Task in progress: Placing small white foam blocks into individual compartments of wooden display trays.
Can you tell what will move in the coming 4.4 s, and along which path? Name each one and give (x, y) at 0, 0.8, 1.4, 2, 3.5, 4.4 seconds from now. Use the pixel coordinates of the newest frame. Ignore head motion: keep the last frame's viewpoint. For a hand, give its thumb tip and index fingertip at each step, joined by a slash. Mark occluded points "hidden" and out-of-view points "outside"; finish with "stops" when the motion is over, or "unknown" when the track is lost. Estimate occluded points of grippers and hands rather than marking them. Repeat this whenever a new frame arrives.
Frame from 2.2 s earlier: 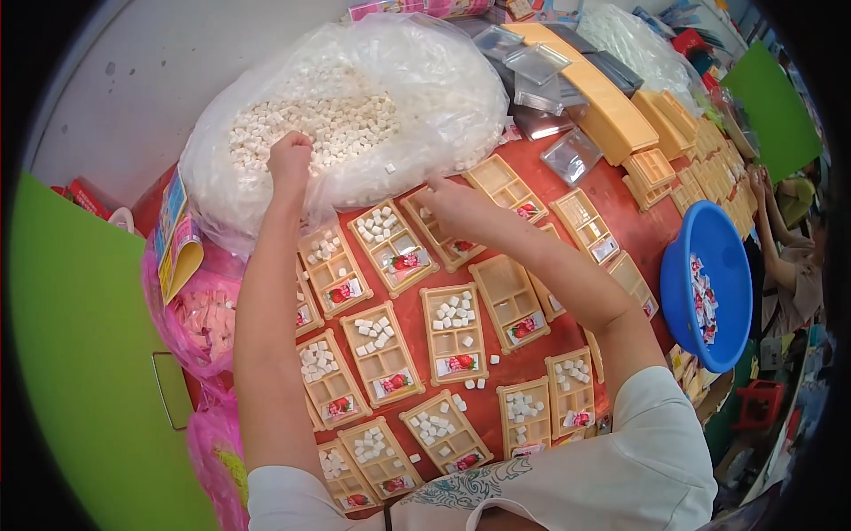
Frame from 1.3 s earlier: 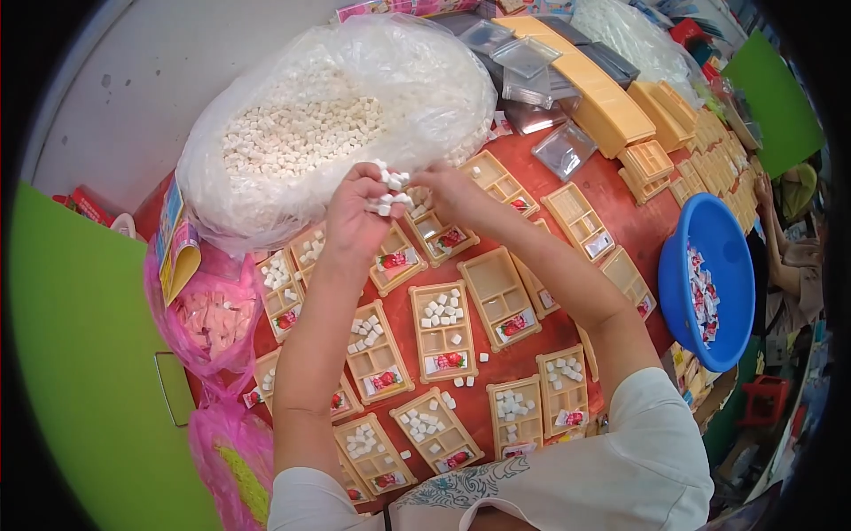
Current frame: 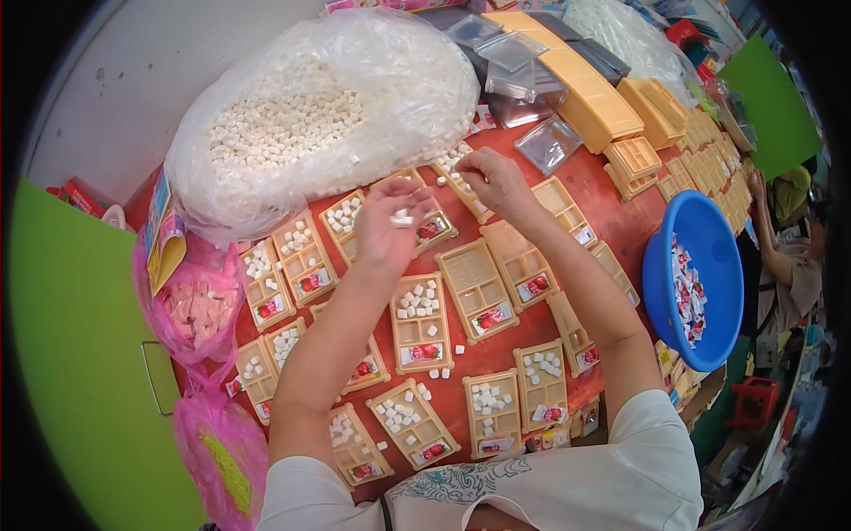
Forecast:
handful of white foam blocks: hidden hidden (278, 158) (281, 180) (575, 260) (589, 249)
left hand: (403, 191)/(402, 176) (283, 117)/(281, 112) (280, 150)/(285, 139) (277, 172)/(272, 152) (578, 252)/(578, 229) (589, 249)/(601, 240)
right hand: (462, 176)/(458, 167) (327, 123)/(331, 122) (316, 157)/(317, 148) (492, 137)/(487, 126) (606, 283)/(614, 260) (594, 296)/(605, 269)

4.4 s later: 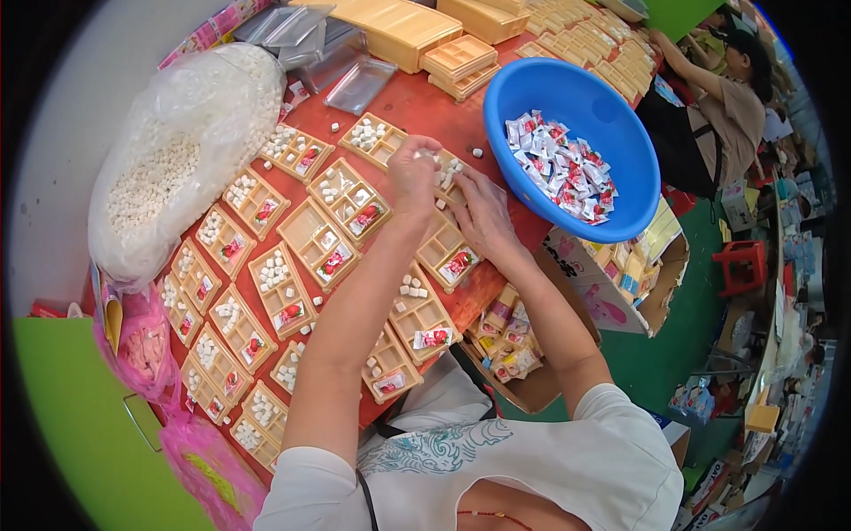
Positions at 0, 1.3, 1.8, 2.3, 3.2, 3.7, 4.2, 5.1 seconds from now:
handful of white foam blocks: (429, 162) (370, 202) (299, 199) hidden hidden hidden hidden hidden
handful of white foam blocks: hidden hidden hidden hidden hidden (151, 224) (229, 317) (295, 315)
left hand: (431, 162)/(439, 148) (362, 195)/(361, 178) (304, 201)/(306, 187) (301, 207)/(299, 183) (188, 186)/(189, 177) (144, 226)/(135, 218) (228, 318)/(213, 310) (294, 316)/(278, 304)
right hand: (457, 205)/(459, 174) (415, 199)/(405, 179) (350, 220)/(346, 189) (262, 176)/(251, 159) (196, 169)/(198, 162) (219, 132)/(224, 122) (456, 160)/(455, 149) (415, 209)/(412, 196)

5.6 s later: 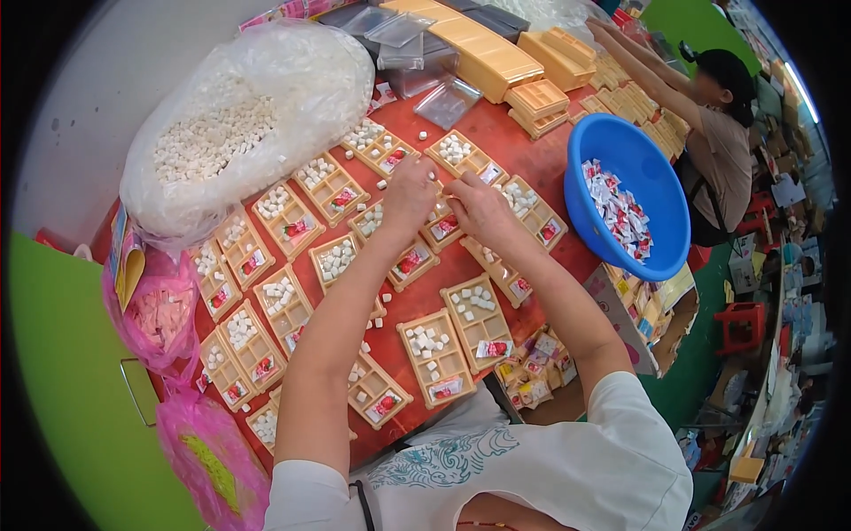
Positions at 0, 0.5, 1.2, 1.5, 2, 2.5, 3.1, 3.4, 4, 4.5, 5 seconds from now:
handful of white foam blocks: (432, 178) (424, 174) (419, 189) hidden hidden hidden hidden hidden hidden hidden hidden
left hand: (428, 180)/(432, 175) (411, 177)/(431, 155) (384, 208)/(397, 194) (381, 210)/(395, 191) (216, 185)/(222, 169) (207, 299)/(213, 285) (269, 381)/(271, 369) (272, 393)/(273, 380) (255, 365)/(253, 350) (293, 371)/(289, 354) (303, 430)/(293, 416)
right hand: (453, 202)/(449, 193) (449, 188)/(445, 182) (438, 211)/(438, 204) (409, 210)/(404, 199) (257, 127)/(262, 123) (257, 150)/(259, 145) (329, 226)/(325, 222) (287, 193)/(283, 189) (243, 149)/(243, 142) (296, 281)/(280, 272) (260, 307)/(249, 301)

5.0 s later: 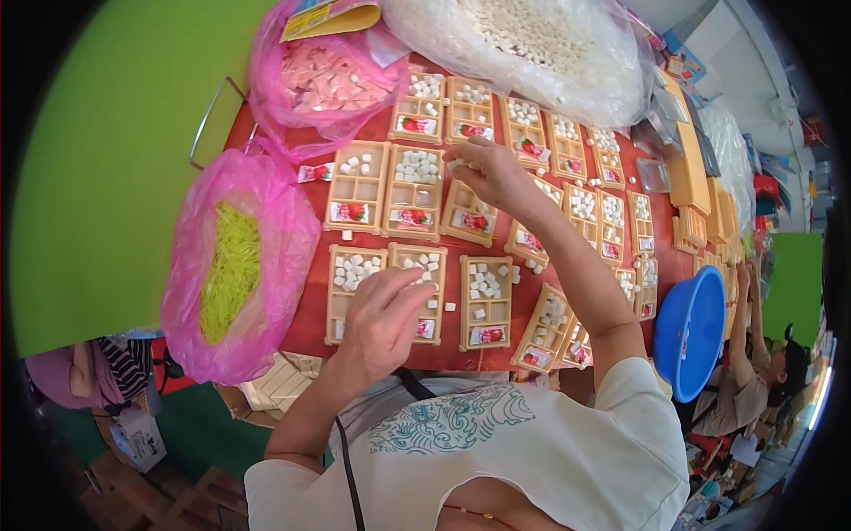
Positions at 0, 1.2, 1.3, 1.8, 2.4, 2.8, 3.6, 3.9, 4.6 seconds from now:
left hand: (416, 306)/(427, 287) (340, 197)/(342, 194) (341, 196)/(342, 193) (343, 163)/(344, 155) (348, 187)/(354, 171) (387, 255)/(399, 233) (467, 355)/(480, 340) (459, 359)/(471, 349) (472, 364)/(484, 352)
right hand: (453, 170)/(446, 156) (537, 70)/(537, 69) (535, 69)/(533, 67) (391, 122)/(376, 109) (516, 35)/(508, 27) (525, 70)/(519, 66) (510, 251)/(502, 239) (482, 276)/(474, 257) (563, 295)/(557, 283)

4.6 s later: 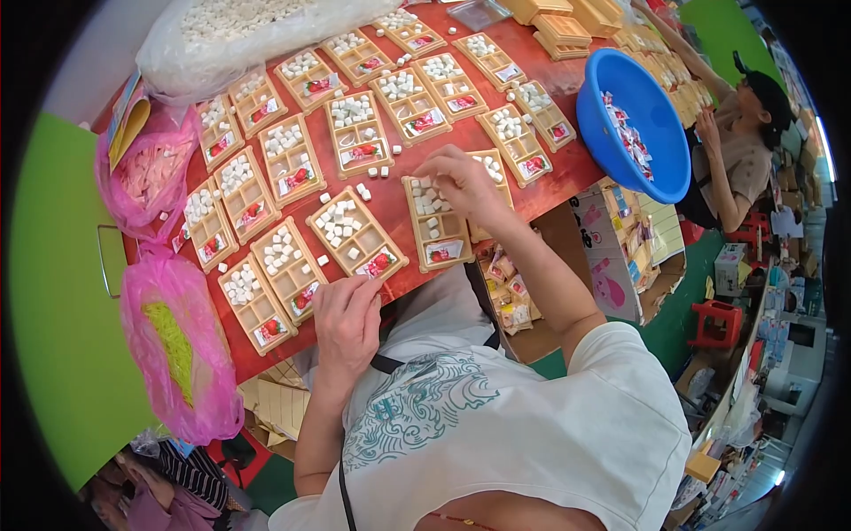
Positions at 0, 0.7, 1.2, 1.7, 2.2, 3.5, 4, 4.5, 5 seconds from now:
left hand: (376, 299)/(376, 282) (373, 208)/(362, 193) (358, 194)/(351, 189) (354, 196)/(348, 188) (424, 197)/(416, 191) (211, 279)/(205, 267) (236, 272)/(229, 270) (233, 282)/(226, 273) (285, 263)/(276, 244)
right hand: (440, 176)/(422, 170) (408, 154)/(403, 144) (482, 166)/(476, 153) (386, 182)/(376, 175) (458, 177)/(453, 169) (332, 215)/(311, 208) (258, 37)/(250, 31) (264, 41)/(261, 43) outside

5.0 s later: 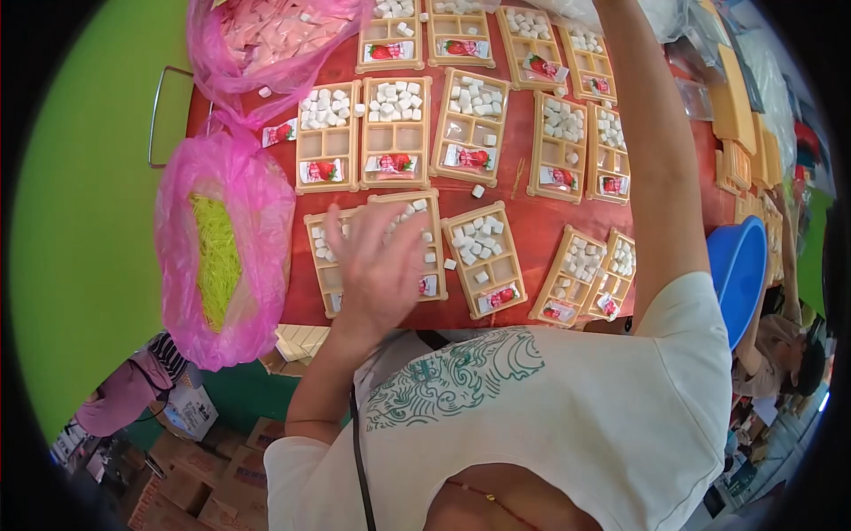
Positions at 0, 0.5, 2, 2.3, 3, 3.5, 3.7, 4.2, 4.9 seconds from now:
wooden compartment tray: (484, 259) (484, 259) (484, 259) (484, 259) (490, 272) (498, 265) stops
left hand: (419, 243)/(421, 217) (383, 236)/(380, 212) (404, 256)/(407, 218) (408, 250)/(413, 211) (460, 272)/(468, 249) (453, 223)/(462, 204) (486, 252)/(496, 217) (498, 262)/(511, 224) (539, 215)/(561, 186)
right hand: outside (404, 205)/(392, 194) outside outside (488, 238)/(472, 222) (504, 237)/(494, 213) (520, 233)/(520, 213) (583, 172)/(578, 156) (628, 92)/(623, 82)

